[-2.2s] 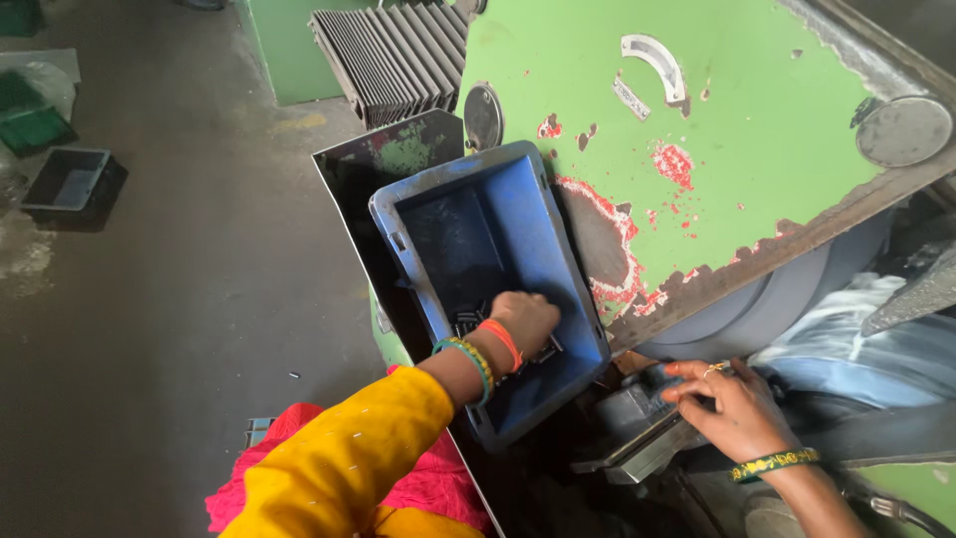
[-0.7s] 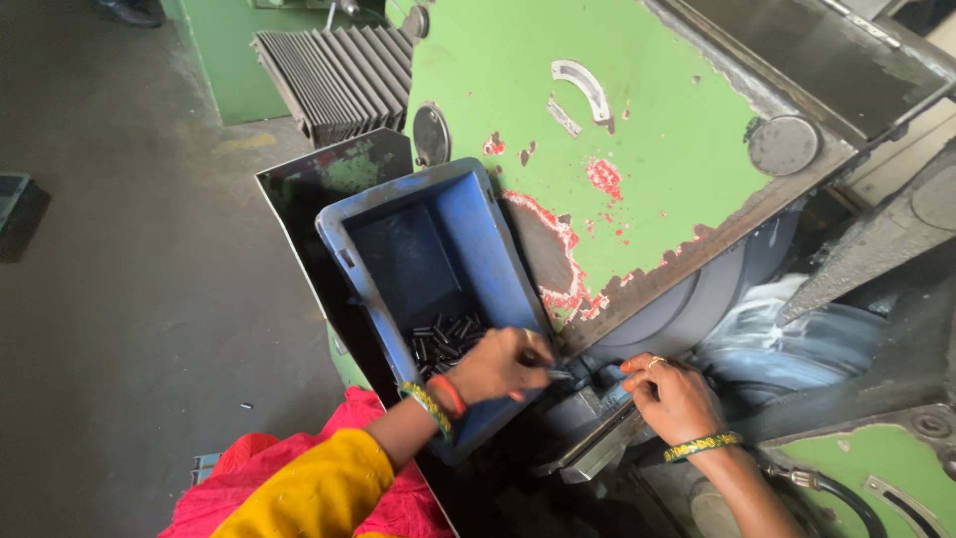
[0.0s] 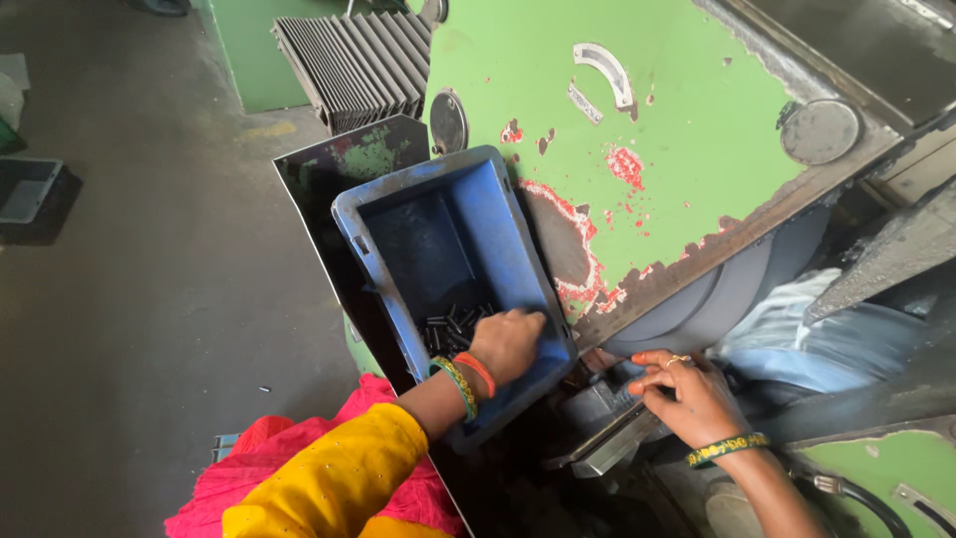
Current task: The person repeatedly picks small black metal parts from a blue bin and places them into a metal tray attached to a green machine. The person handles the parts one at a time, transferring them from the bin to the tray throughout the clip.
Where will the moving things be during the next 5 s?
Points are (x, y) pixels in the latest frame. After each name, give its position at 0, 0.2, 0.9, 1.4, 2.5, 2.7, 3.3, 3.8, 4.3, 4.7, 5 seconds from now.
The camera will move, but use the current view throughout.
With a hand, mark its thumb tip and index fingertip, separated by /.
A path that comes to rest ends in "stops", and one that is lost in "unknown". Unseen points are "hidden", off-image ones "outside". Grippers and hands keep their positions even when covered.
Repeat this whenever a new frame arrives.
small black metal pin: hidden hidden hidden hidden (595, 394) (620, 411) hidden hidden hidden hidden hidden
left hand: (535, 339)/(540, 330) (519, 352)/(519, 342) (613, 422)/(611, 411) (583, 380)/(597, 370) (582, 400)/(585, 377) (607, 421)/(607, 405) (511, 338)/(513, 329) (507, 330)/(503, 316) (608, 425)/(609, 409) (592, 395)/(603, 385) (514, 347)/(511, 342)

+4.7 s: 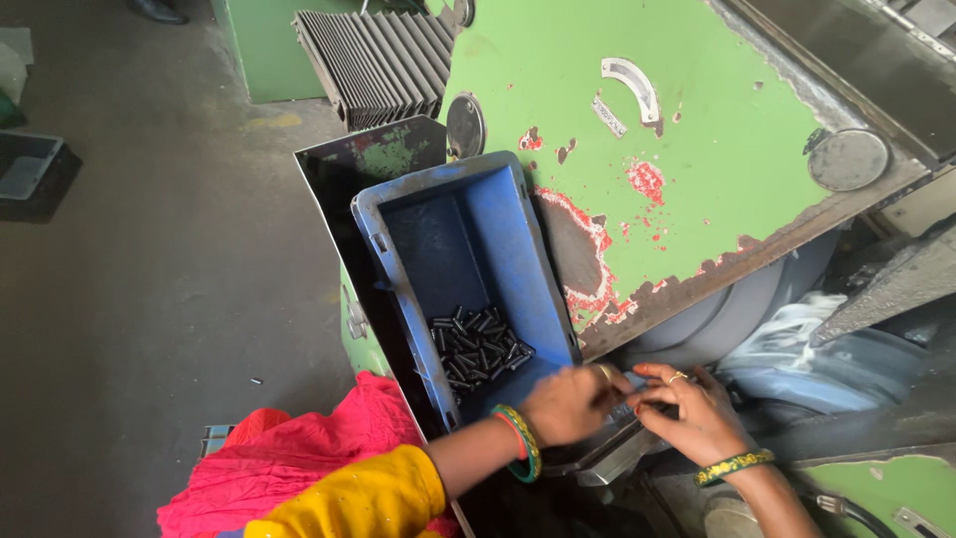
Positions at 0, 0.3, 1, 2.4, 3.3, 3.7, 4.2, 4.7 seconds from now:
left hand: (600, 397)/(611, 388) (519, 347)/(516, 342) (519, 348)/(522, 341) (525, 342)/(520, 336) (600, 405)/(623, 392) (519, 364)/(522, 353) (565, 394)/(565, 374) (603, 409)/(619, 403)
right hand: (638, 408)/(637, 369) (642, 407)/(634, 372) (663, 399)/(652, 382) (643, 406)/(628, 401) (625, 411)/(618, 389) (626, 409)/(617, 401) (632, 404)/(622, 397) (628, 410)/(621, 393)

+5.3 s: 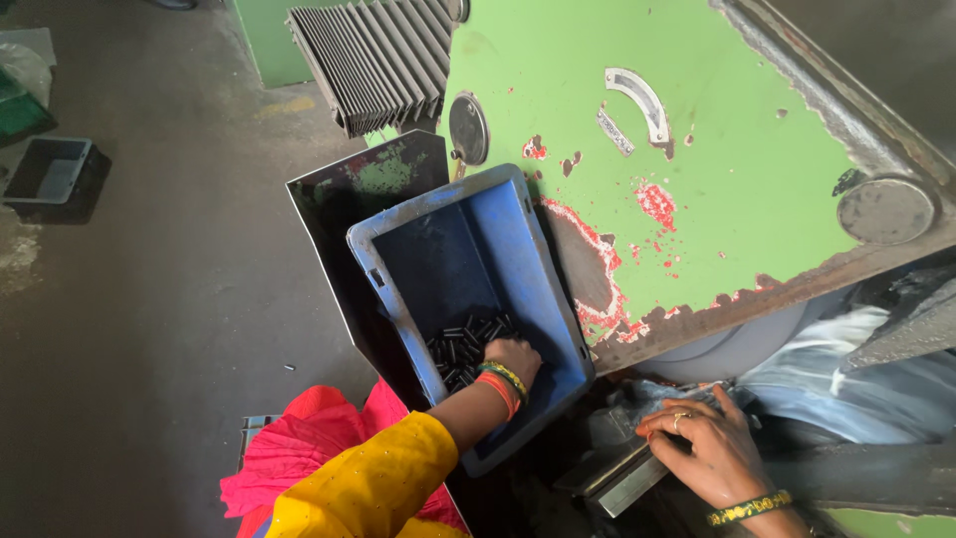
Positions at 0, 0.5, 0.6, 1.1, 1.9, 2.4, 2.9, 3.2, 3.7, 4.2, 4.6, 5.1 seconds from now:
small black metal pin: hidden (626, 434) (642, 458) hidden hidden hidden hidden hidden hidden hidden hidden hidden
left hand: (524, 367)/(524, 361) (611, 446)/(613, 418) (626, 465)/(630, 443) (628, 452)/(642, 442) (506, 390)/(510, 380) (626, 459)/(632, 445) (577, 417)/(588, 407) (511, 378)/(513, 372) (512, 376)/(512, 374) (607, 422)/(611, 406) (626, 441)/(631, 417) (561, 392)/(568, 379)
right hand: (649, 440)/(641, 428) (659, 430)/(651, 417) (663, 428)/(653, 416) (650, 438)/(643, 418) (657, 434)/(647, 424) (666, 424)/(654, 417) (653, 448)/(647, 429) (656, 441)/(644, 431) (657, 435)/(646, 425) (659, 432)/(649, 423) (657, 431)/(651, 416) (649, 452)/(636, 434)

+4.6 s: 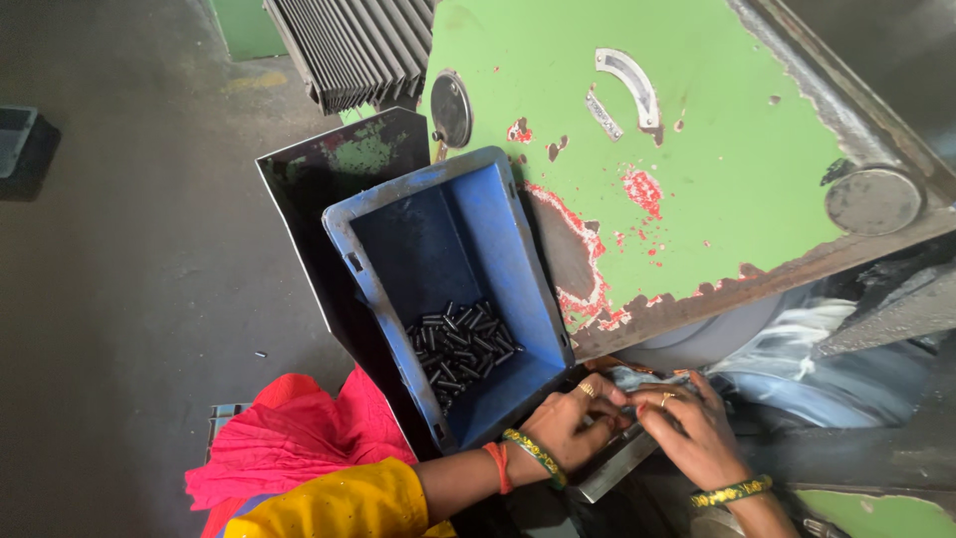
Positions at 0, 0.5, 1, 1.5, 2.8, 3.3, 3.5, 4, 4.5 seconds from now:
left hand: (612, 426)/(617, 402) (547, 378)/(555, 365) (506, 360)/(509, 355) (495, 366)/(500, 356) (529, 362)/(535, 353) (502, 366)/(507, 351) (554, 383)/(555, 362) (613, 439)/(619, 428) (519, 378)/(526, 367)
right hand: (641, 416)/(634, 401) (631, 436)/(619, 419) (630, 434)/(617, 423) (635, 429)/(624, 417) (630, 430)/(621, 417) (641, 421)/(631, 412) (643, 417)/(634, 412) (644, 419)/(636, 407) (637, 424)/(630, 414)

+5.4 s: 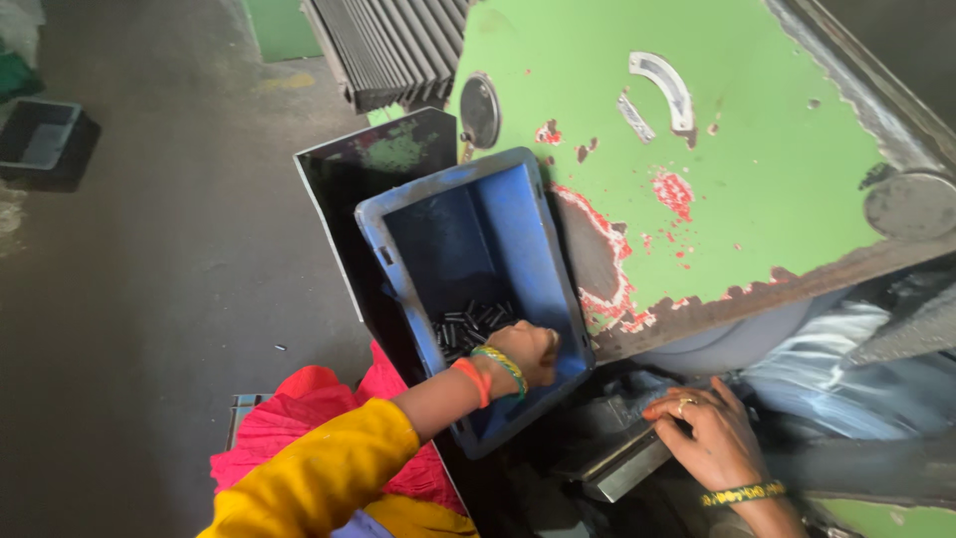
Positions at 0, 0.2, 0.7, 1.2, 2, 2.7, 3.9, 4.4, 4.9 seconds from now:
small black metal pin: hidden (622, 410) (649, 434) hidden hidden hidden hidden hidden hidden
left hand: (546, 375)/(549, 361) (608, 409)/(608, 398) (636, 440)/(640, 428) (521, 363)/(526, 355) (603, 407)/(606, 395) (606, 394)/(626, 385) (617, 449)/(620, 432) (561, 375)/(564, 371) (538, 358)/(538, 350)
right hand: (659, 421)/(651, 413) (660, 417)/(651, 412) (659, 418)/(651, 407) (652, 426)/(647, 417) (662, 412)/(651, 408) (649, 431)/(643, 384) (668, 408)/(653, 387) (652, 421)/(644, 386) (663, 416)/(653, 390)

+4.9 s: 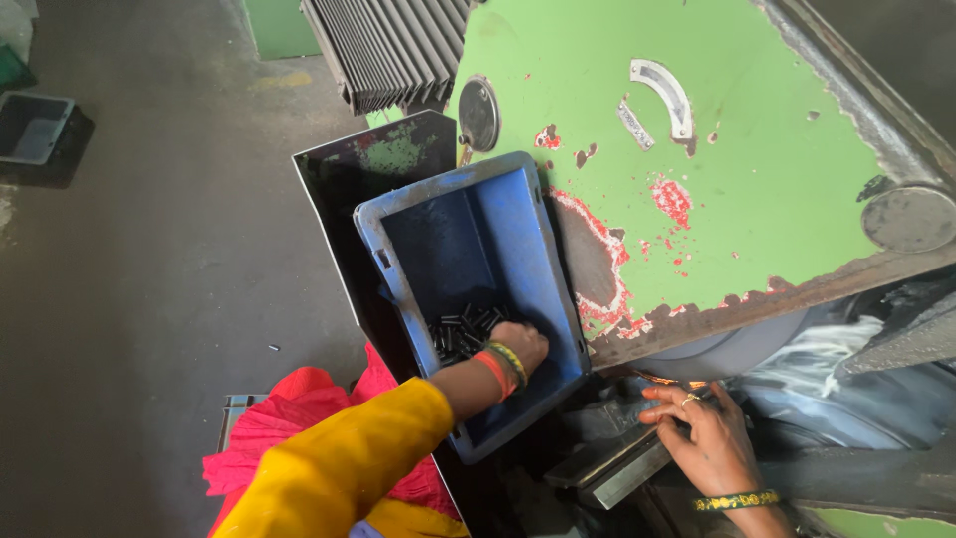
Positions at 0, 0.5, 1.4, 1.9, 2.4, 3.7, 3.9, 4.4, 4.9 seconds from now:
small black metal pin: hidden hidden hidden hidden hidden hidden hidden (578, 381) (646, 417)
left hand: (536, 362)/(535, 354) (638, 443)/(639, 432) (515, 336)/(517, 328) (519, 352)/(526, 346) (621, 450)/(636, 414) (522, 337)/(530, 324) (511, 354)/(518, 345) (561, 377)/(565, 367) (640, 428)/(636, 408)

